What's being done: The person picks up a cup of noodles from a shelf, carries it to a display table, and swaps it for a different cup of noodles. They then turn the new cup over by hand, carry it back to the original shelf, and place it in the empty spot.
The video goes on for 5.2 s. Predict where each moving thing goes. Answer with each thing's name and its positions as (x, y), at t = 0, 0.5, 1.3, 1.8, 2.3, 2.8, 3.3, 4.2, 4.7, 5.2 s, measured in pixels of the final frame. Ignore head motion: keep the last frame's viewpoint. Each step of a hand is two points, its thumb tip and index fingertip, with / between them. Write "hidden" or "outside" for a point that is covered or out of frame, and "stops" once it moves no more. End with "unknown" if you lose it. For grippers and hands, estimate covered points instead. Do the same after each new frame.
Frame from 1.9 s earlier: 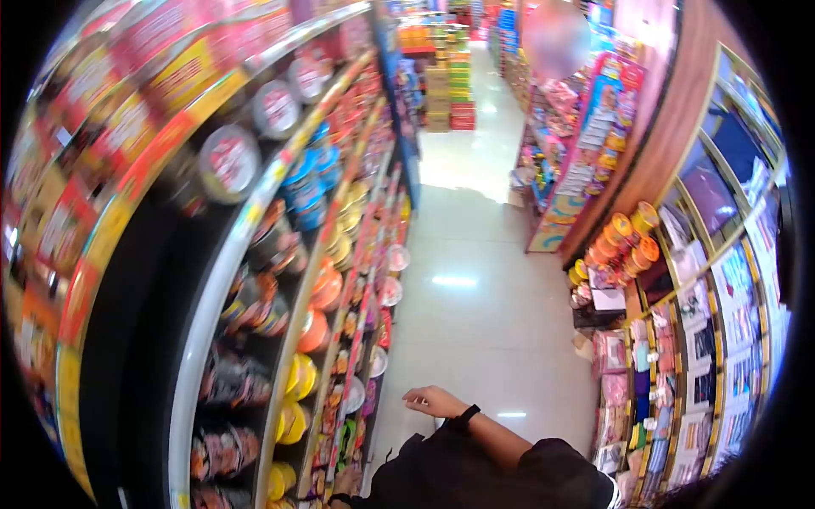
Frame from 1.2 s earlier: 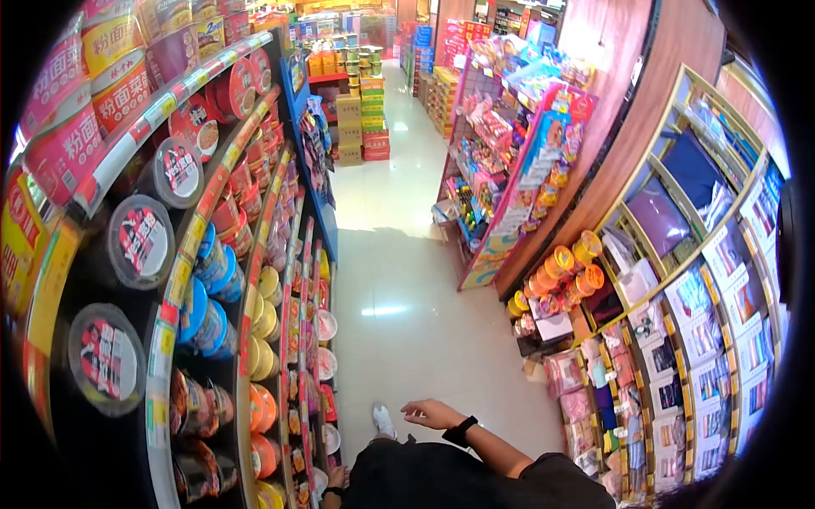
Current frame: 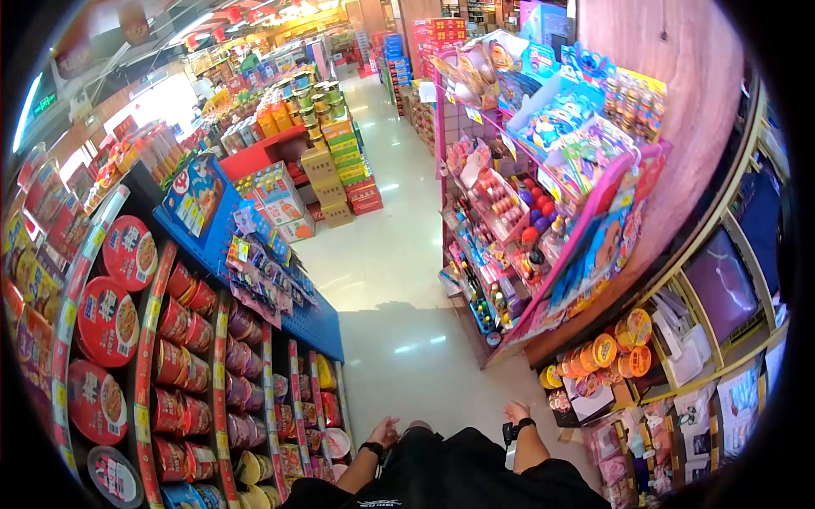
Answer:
left hand: (389, 414)/(399, 417) (371, 350)/(369, 357) (338, 269)/(341, 273) (333, 162)/(340, 165) (295, 80)/(297, 80) (288, 79)/(288, 80) (295, 70)/(295, 73) (305, 113)/(300, 112) (307, 112)/(293, 117) (321, 120)/(308, 134)
right hand: (508, 400)/(506, 401) (455, 338)/(454, 339) (419, 251)/(418, 255) (407, 221)/(407, 225) (379, 188)/(382, 192) (359, 176)/(360, 178) (334, 137)/(334, 138) (312, 108)/(312, 106) (309, 105)/(299, 108) (321, 114)/(303, 120)

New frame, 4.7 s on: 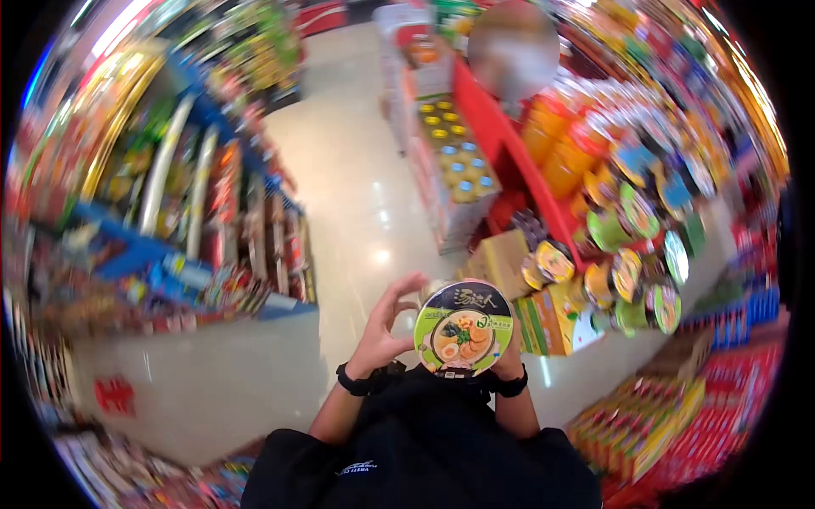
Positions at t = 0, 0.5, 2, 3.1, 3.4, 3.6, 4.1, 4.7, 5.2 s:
green noodle cup with black rim: (463, 328) (283, 412) (160, 397) (119, 416) (102, 389) (98, 377) (89, 376) (77, 387) (72, 384)
left hand: (429, 337)/(419, 277) (282, 427)/(250, 384) (165, 415)/(150, 405) (116, 429)/(114, 428) (97, 400)/(96, 399) (93, 388)/(92, 387) (86, 386)/(86, 386) (75, 395)/(75, 395) (71, 391)/(70, 390)
right hand: (461, 345)/(476, 288) (296, 433)/(256, 381) (165, 406)/(152, 395) (126, 416)/(118, 411) (109, 390)/(102, 383) (104, 379)/(99, 370) (94, 375)/(87, 368) (82, 387)/(74, 379) (76, 385)/(70, 378)

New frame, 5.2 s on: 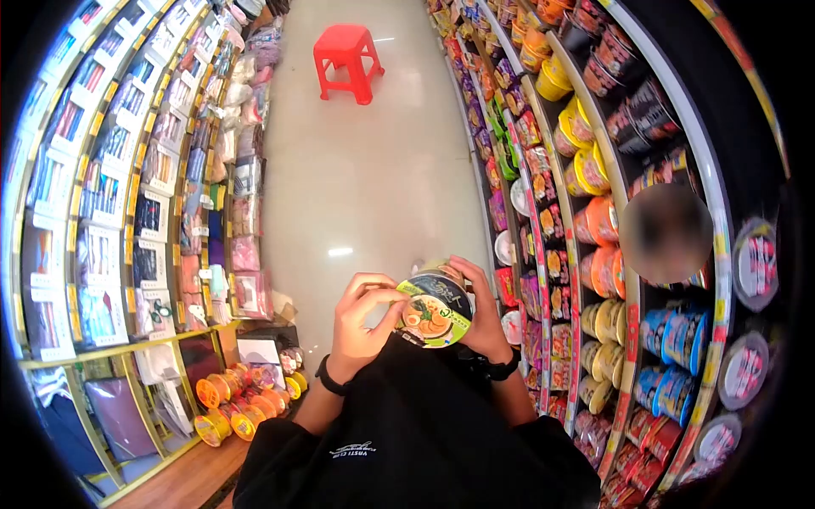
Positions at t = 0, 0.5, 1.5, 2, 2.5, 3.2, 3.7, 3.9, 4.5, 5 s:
green noodle cup with black rim: (433, 308) (385, 143) (341, 15) outside outside outside outside outside stops
left hand: (400, 304)/(402, 296) (340, 118)/(339, 117) outside outside outside outside outside outside stops
right hand: (433, 319)/(454, 263) (392, 149)/(390, 99) (328, 13)/(348, 3) outside outside outside outside outside outside outside

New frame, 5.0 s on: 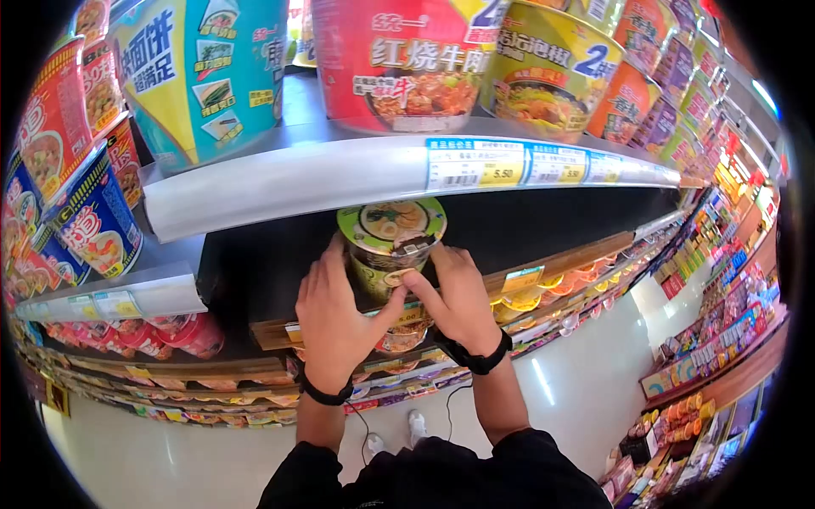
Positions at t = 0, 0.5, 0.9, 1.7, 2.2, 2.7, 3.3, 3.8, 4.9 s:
green noodle cup with black rim: (391, 244) (365, 245) (365, 245) hidden hidden hidden hidden hidden hidden
left hand: (402, 286)/(346, 236) (432, 353)/(425, 357) (589, 351)/(584, 347) (616, 387)/(617, 387) (638, 342)/(639, 343) (589, 318)/(583, 323) (646, 312)/(642, 319) (633, 302)/(629, 309) (668, 287)/(664, 294)
right hand: (407, 277)/(421, 248) (528, 331)/(526, 327) (594, 365)/(594, 363) (611, 410)/(610, 411) (635, 382)/(634, 383) (605, 470)/(600, 466) (668, 418)/(664, 416) (675, 416)/(669, 414) (689, 387)/(686, 385)

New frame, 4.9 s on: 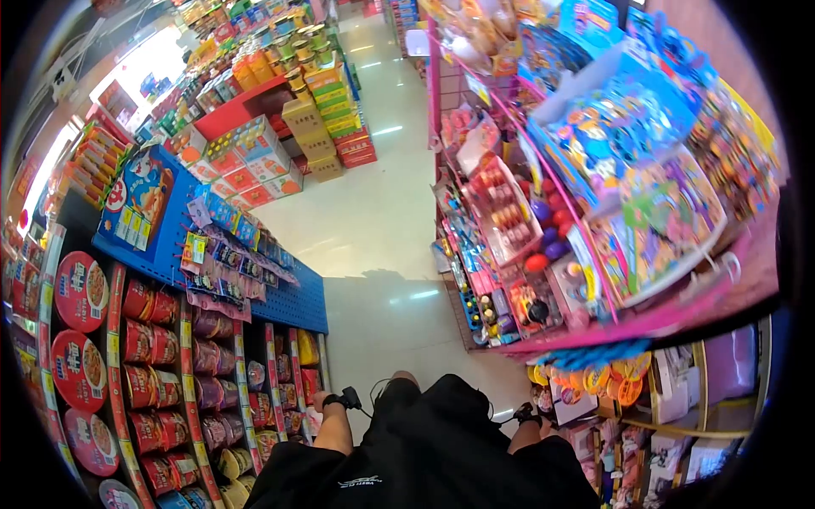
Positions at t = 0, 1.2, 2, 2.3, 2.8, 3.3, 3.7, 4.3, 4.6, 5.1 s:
left hand: (310, 400)/(322, 403) (289, 253)/(296, 257) (291, 179)/(295, 182) (273, 165)/(278, 167) (285, 135)/(288, 136) (293, 94)/(289, 94) (301, 87)/(297, 88) (300, 92)/(296, 93) (299, 83)/(292, 85) (311, 85)/(300, 91)
right hand: (551, 409)/(541, 410) (467, 298)/(460, 304) (403, 168)/(402, 172) (396, 129)/(392, 133) (329, 81)/(329, 84) (302, 77)/(303, 76) (299, 76)/(301, 78) (306, 83)/(305, 88) (302, 76)/(297, 75) (313, 81)/(301, 83)

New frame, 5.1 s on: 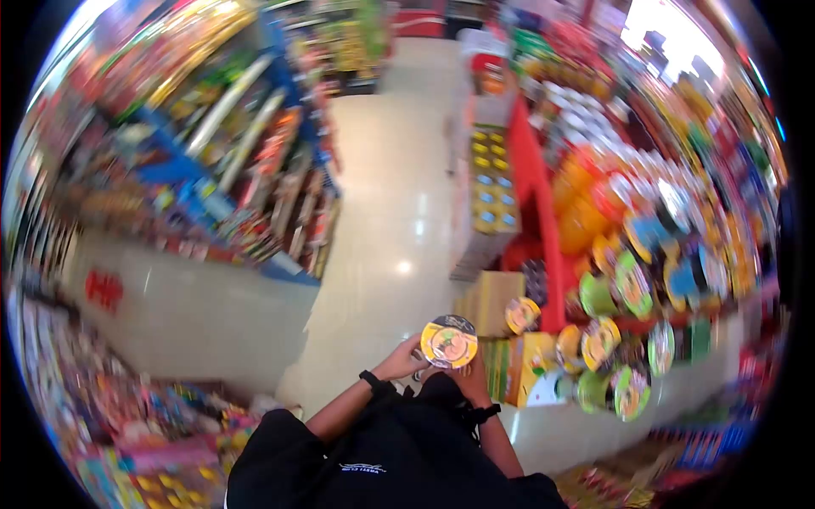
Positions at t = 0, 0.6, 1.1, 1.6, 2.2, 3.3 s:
yellow noodle cup with black rim: (448, 342) (297, 397) (278, 353) (229, 322) (156, 308) (114, 273)
left hand: (431, 362)/(433, 333) (318, 426)/(308, 400) (293, 371)/(295, 354) (245, 338)/(243, 333) (157, 316)/(162, 309) (121, 275)/(123, 278)
right hand: (442, 369)/(465, 338) (313, 408)/(310, 390) (281, 338)/(289, 341) (238, 322)/(239, 311) (163, 302)/(168, 302) (116, 267)/(115, 266)

